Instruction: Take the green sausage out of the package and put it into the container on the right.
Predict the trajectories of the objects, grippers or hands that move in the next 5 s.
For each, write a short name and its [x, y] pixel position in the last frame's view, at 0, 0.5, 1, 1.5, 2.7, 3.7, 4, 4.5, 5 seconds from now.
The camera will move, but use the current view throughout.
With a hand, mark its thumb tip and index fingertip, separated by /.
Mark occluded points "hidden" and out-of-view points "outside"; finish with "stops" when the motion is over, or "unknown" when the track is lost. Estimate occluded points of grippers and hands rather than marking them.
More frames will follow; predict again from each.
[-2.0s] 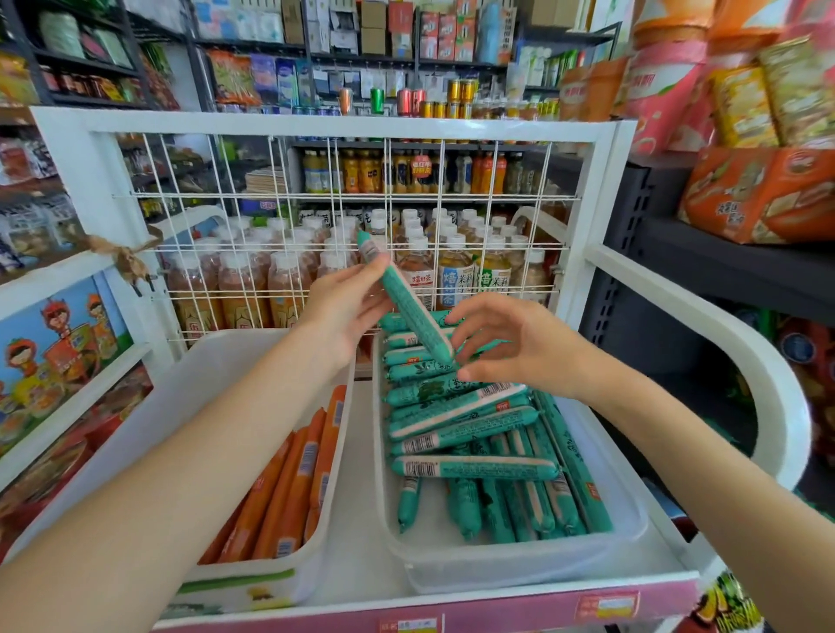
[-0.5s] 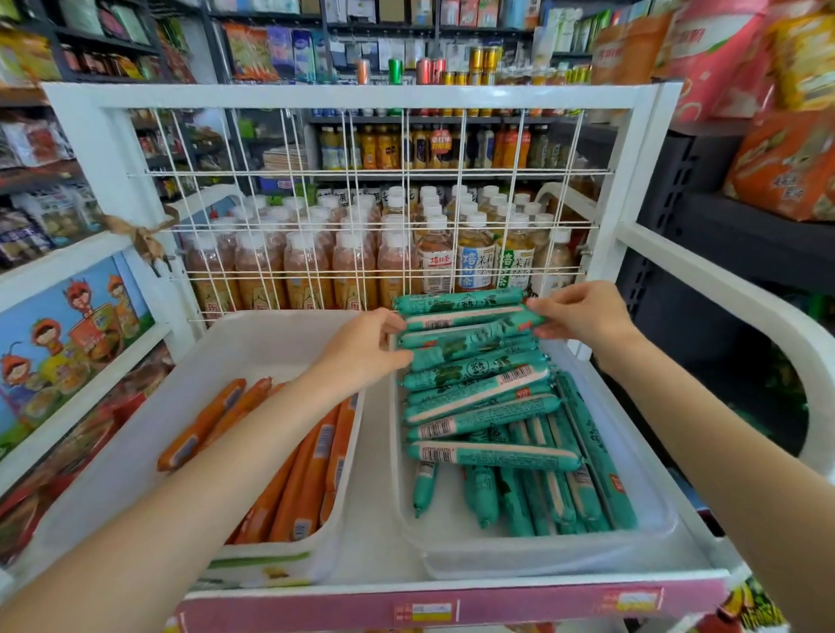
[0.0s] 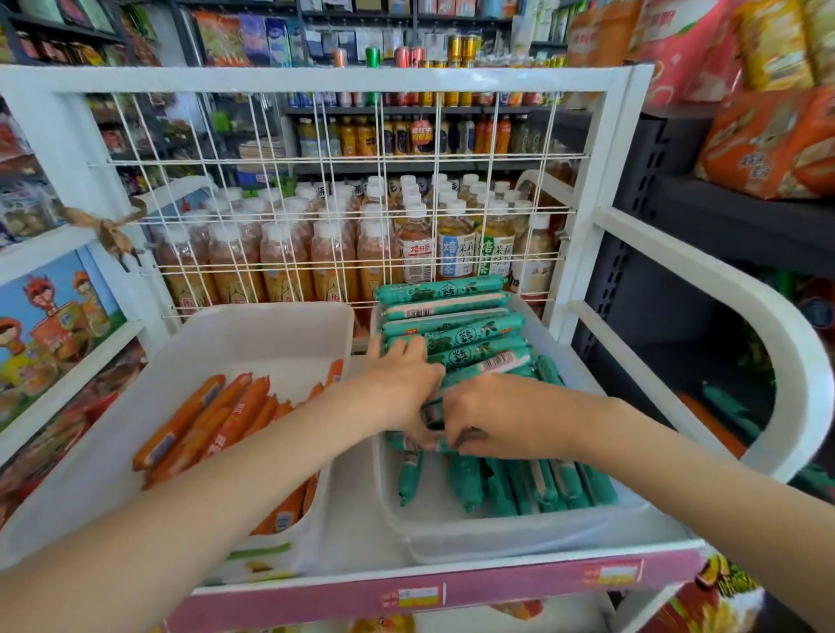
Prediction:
green sausage stick: [411, 470] [410, 480] [433, 398] [449, 385] [418, 293] [465, 350] [459, 361] hidden hidden
green sausage stick: [450, 444] [478, 490] [478, 490] [478, 490] [478, 490] [478, 490] [481, 489] [466, 374] [460, 364]
left hand: [438, 442]/[431, 389] [419, 399]/[409, 379] [420, 353]/[426, 354] [458, 355]/[464, 342] [397, 248]/[399, 253] [449, 411]/[452, 393] [463, 487]/[465, 459] [439, 423]/[428, 371] [431, 425]/[424, 375]
right hand: [446, 439]/[441, 446] [434, 477]/[401, 468] [433, 407]/[412, 385] [473, 322]/[479, 313] [457, 371]/[433, 303] [508, 336]/[498, 323] [517, 341]/[504, 324] [475, 474]/[433, 474] [467, 490]/[421, 472]

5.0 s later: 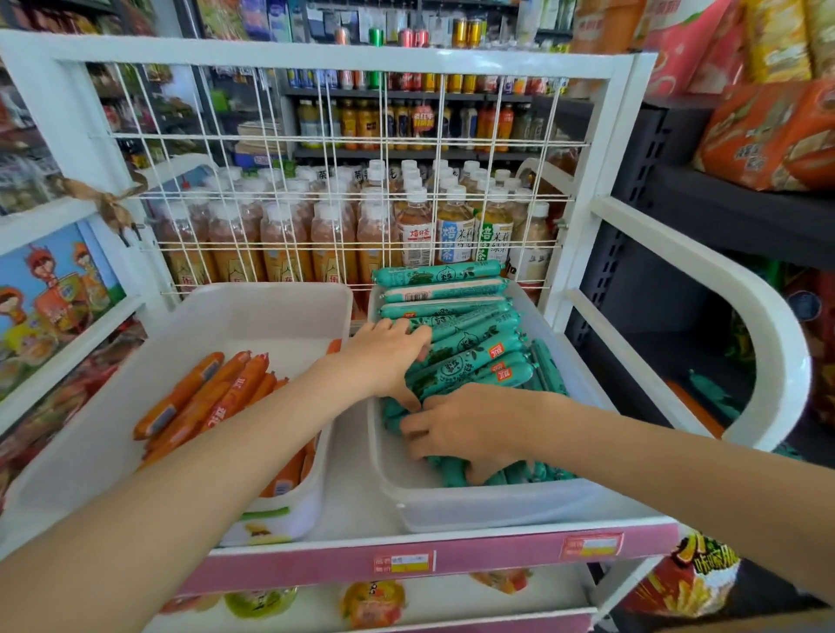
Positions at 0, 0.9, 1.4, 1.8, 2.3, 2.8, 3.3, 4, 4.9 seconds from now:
pair of green sausage sticks: hidden [483, 354] [477, 339] [458, 350] [448, 332] [437, 324] [438, 326] [446, 300] [412, 234]
left hand: [427, 403]/[421, 355] [446, 390]/[464, 320] [482, 337]/[501, 322] [484, 322]/[493, 307] [468, 317]/[478, 294] [460, 310]/[471, 290] [463, 315]/[471, 300] [475, 299]/[469, 281] [414, 202]/[417, 198]
right hand: [459, 465]/[416, 447] [483, 293]/[478, 291] [481, 267]/[479, 272] [456, 281]/[453, 265] [498, 258]/[470, 243] [480, 257]/[483, 235] [478, 260]/[453, 231] [486, 232]/[466, 232] [459, 286]/[442, 267]

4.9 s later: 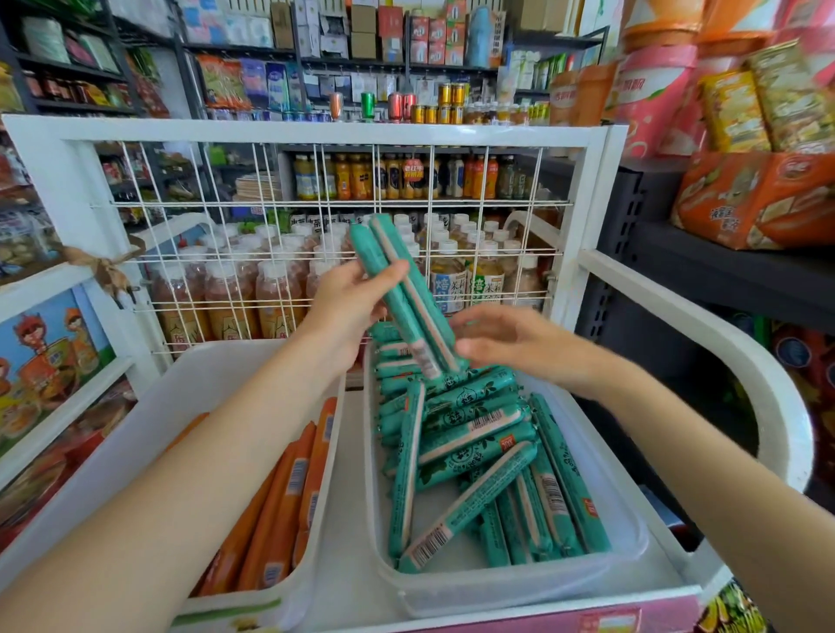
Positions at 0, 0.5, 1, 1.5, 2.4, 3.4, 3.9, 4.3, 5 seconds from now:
pair of green sausage sticks: [407, 298] [389, 288] [385, 281] [396, 280] [390, 283] [461, 337] [440, 372] [456, 378] [456, 378]
green sausage stick: [407, 467] [407, 467] [407, 467] [407, 467] [407, 467] [426, 472] [445, 451] [457, 441] hidden
green sausage stick: [468, 506] [468, 506] [468, 506] [468, 506] [468, 506] [468, 506] [468, 506] [471, 507] [467, 424]
left hand: [408, 267]/[411, 263] [430, 296]/[423, 286] [427, 287]/[420, 270] [435, 289]/[425, 272] [430, 283]/[426, 275] [457, 432]/[445, 403] [466, 447]/[479, 380] [448, 416]/[486, 372] [446, 464]/[472, 386]
right hand: [455, 349]/[438, 329] [434, 342]/[430, 329] [451, 337]/[448, 305] [459, 335]/[452, 311] [444, 343]/[447, 302] [526, 318]/[517, 303] [484, 342]/[485, 330] [518, 449]/[515, 442] [504, 392]/[504, 379]

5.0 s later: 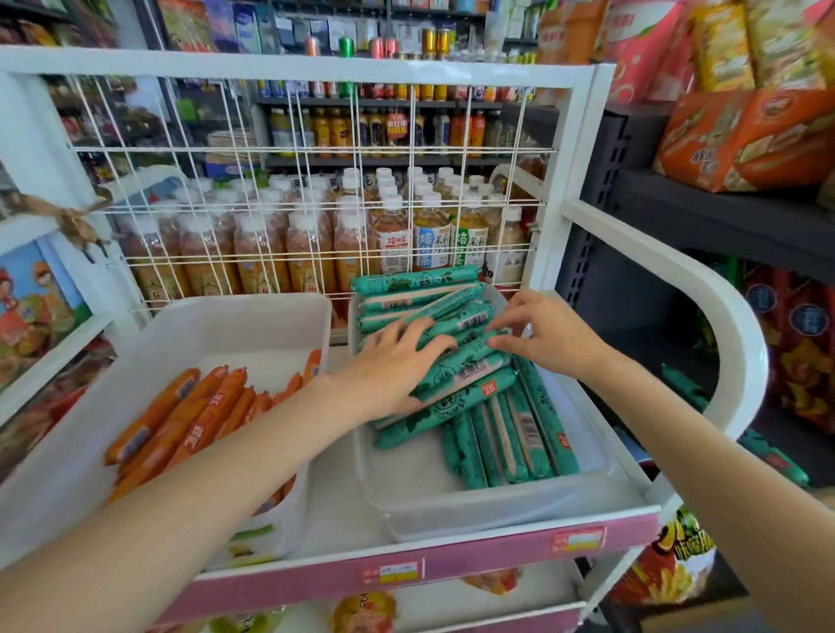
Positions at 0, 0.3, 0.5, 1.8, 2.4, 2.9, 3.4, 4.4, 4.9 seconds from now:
pair of green sausage sticks: [463, 450] [463, 450] [468, 467] [475, 319] [460, 341] [442, 387] [438, 338] [419, 306] [373, 255]
left hand: [429, 408]/[455, 334] [425, 404]/[448, 338] [426, 405]/[446, 341] [425, 419]/[444, 338] [458, 356]/[471, 337] [457, 367]/[468, 358] [471, 319]/[472, 300] [458, 291]/[441, 285] [364, 214]/[361, 221]
right hand: [486, 338]/[486, 327] [474, 460]/[438, 453] [479, 467]/[431, 456] [466, 256]/[476, 262] [453, 294]/[465, 284] [450, 341]/[439, 326] [466, 251]/[463, 258] [444, 233]/[450, 244] [445, 308]/[431, 286]

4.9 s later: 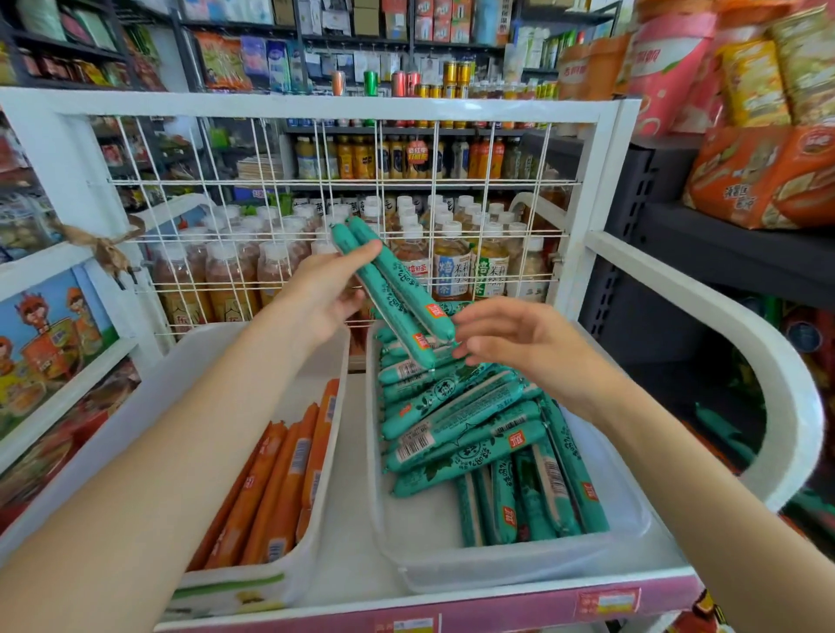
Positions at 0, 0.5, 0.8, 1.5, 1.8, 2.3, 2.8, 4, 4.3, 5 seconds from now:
pair of green sausage sticks: [394, 290] [400, 292] [407, 284] [406, 274] [409, 272] [415, 268] [483, 317] [459, 363] [459, 363] hidden
pair of green sausage sticks: hidden hidden hidden hidden hidden hidden [487, 506] [494, 514] [506, 423] [482, 384]
left hand: [386, 248]/[382, 254] [390, 243]/[388, 252] [401, 241]/[403, 242] [406, 234]/[398, 230] [407, 231]/[399, 228] [400, 237]/[392, 246] [402, 310]/[405, 305] [443, 437]/[458, 437] [445, 416]/[459, 412] [509, 376]/[517, 353]
right hand: [466, 345]/[452, 323] [456, 349]/[447, 314] [464, 333]/[456, 305] [464, 321]/[460, 300] [466, 319]/[456, 291] [479, 325]/[480, 290] [534, 294]/[525, 302] [499, 521]/[465, 516] [508, 440]/[485, 429] [495, 318]/[481, 318]

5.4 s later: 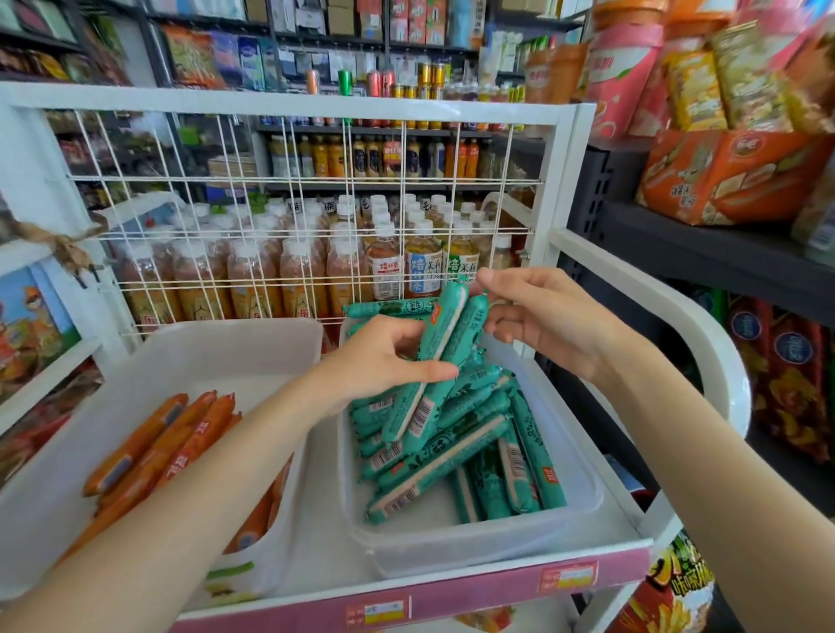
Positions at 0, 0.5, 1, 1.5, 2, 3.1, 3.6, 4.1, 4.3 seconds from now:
pair of green sausage sticks: [437, 362] [436, 354] [433, 340] [381, 283] [382, 274] [398, 272] [441, 281] [431, 347] [421, 358]
left hand: [459, 368]/[468, 345] [463, 362]/[470, 338] [456, 347]/[462, 321] [382, 251]/[383, 256] [388, 243]/[384, 247] [407, 240]/[403, 242] [427, 279]/[425, 279] [445, 400]/[450, 363] [432, 489]/[449, 370]
right hand: [476, 277]/[456, 297] [472, 278]/[459, 291] [486, 267]/[470, 265] [450, 353]/[437, 319] [433, 348]/[434, 311] [426, 352]/[441, 314] [491, 286]/[494, 272] [470, 329]/[464, 312] [492, 442]/[476, 452]

